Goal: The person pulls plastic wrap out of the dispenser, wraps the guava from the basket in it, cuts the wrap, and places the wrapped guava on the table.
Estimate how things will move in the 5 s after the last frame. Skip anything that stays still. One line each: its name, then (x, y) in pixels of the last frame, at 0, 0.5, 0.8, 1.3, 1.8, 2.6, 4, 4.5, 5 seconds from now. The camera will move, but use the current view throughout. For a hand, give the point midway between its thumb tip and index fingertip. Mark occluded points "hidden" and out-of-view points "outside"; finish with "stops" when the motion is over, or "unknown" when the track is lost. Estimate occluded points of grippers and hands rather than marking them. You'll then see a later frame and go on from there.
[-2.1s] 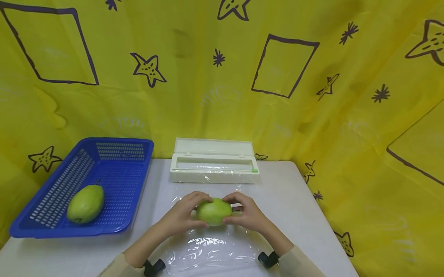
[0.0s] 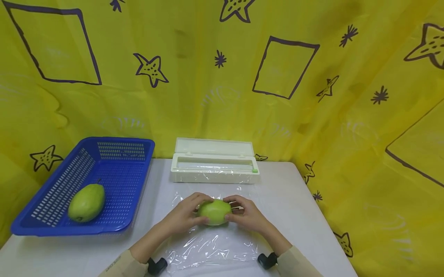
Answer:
clear plastic wrap sheet: (212, 232) (212, 232) (212, 232) (212, 232) (212, 232) (214, 226) (213, 212) (215, 206) (216, 204)
left hand: (214, 211) (214, 212) (214, 212) (197, 230) (178, 266) (175, 264) (171, 237) (175, 223) (176, 209)
right hand: (227, 210) (227, 210) (228, 211) (245, 217) (256, 257) (258, 258) (262, 237) (260, 229) (258, 219)

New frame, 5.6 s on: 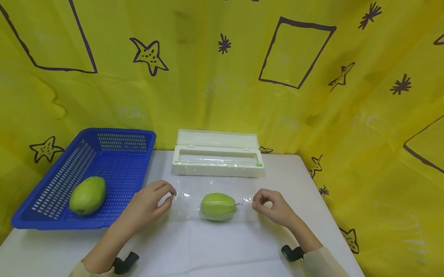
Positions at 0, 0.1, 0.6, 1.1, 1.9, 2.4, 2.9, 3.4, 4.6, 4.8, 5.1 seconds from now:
left hand: (177, 196) (183, 196) (229, 202) (227, 201) (227, 204) (225, 201) (219, 197) (206, 220) (212, 199) stops
right hand: (257, 207) (257, 206) (256, 204) (253, 199) (255, 191) (229, 211) (221, 207) (218, 205) (218, 208) stops

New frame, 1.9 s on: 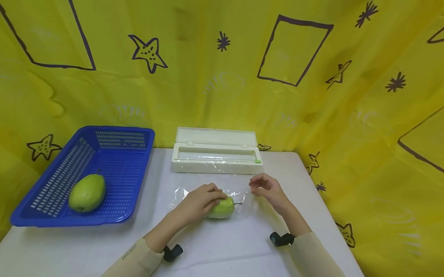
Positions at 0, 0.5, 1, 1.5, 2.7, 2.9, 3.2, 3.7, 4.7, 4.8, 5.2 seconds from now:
left hand: (227, 201) (224, 198) (218, 193) (206, 216) (211, 196) (211, 197) (212, 196) (205, 208) (218, 203) stops
right hand: (254, 188) (228, 208) (220, 203) (217, 201) (217, 205) (218, 204) (219, 205) (218, 200) (238, 196) (244, 200) (234, 199)

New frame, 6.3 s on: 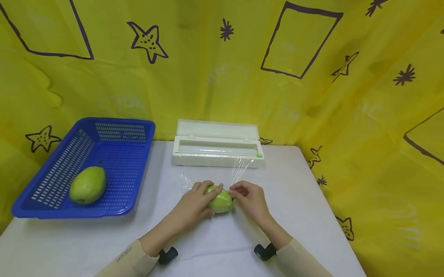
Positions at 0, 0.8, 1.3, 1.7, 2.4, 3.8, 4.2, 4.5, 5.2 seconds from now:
green guava: (218, 199) (220, 198) (215, 196) (213, 196) (214, 195) (217, 194) (216, 193) (216, 189) (214, 186)
clear plastic wrap sheet: (218, 189) (219, 189) (214, 187) (214, 186) (214, 185) (217, 185) (216, 183) (216, 182) (215, 179)
left hand: (222, 200) (222, 197) (191, 206) (205, 189) (210, 183) (217, 185) (217, 183) (219, 185) (215, 181)
right hand: (233, 192) (224, 198) (219, 200) (216, 199) (218, 197) (220, 197) (219, 194) (220, 188) (221, 189)

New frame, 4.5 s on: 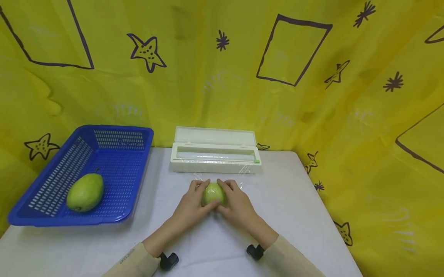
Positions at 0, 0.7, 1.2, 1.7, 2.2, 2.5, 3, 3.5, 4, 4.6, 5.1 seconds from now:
green guava: (214, 195) (212, 191) (212, 191) (211, 189) (212, 188) (212, 186) (214, 186) (214, 180) (215, 176) stops
clear plastic wrap sheet: (214, 187) (212, 184) (212, 184) (212, 183) (213, 181) (213, 181) (213, 180) (213, 176) (214, 172) stops
left hand: (217, 190) (213, 186) (214, 191) (213, 188) (212, 187) (212, 185) (213, 187) (212, 181) stops
right hand: (218, 193) (219, 194) (218, 190) (218, 191) (217, 190) (218, 188) (220, 187) (218, 182) (218, 178) stops

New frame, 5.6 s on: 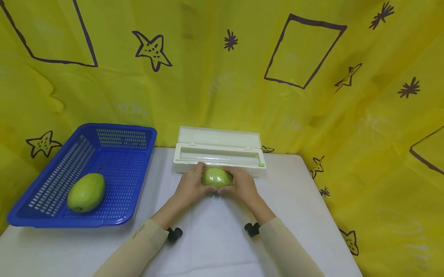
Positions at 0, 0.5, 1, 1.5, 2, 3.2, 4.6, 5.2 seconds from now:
left hand: (214, 180) (220, 178) (220, 181) (218, 181) (220, 181) (232, 177) (190, 191) (208, 176)
right hand: (223, 181) (223, 181) (238, 180) (234, 185) (236, 181) (232, 184) (236, 183) (231, 181)

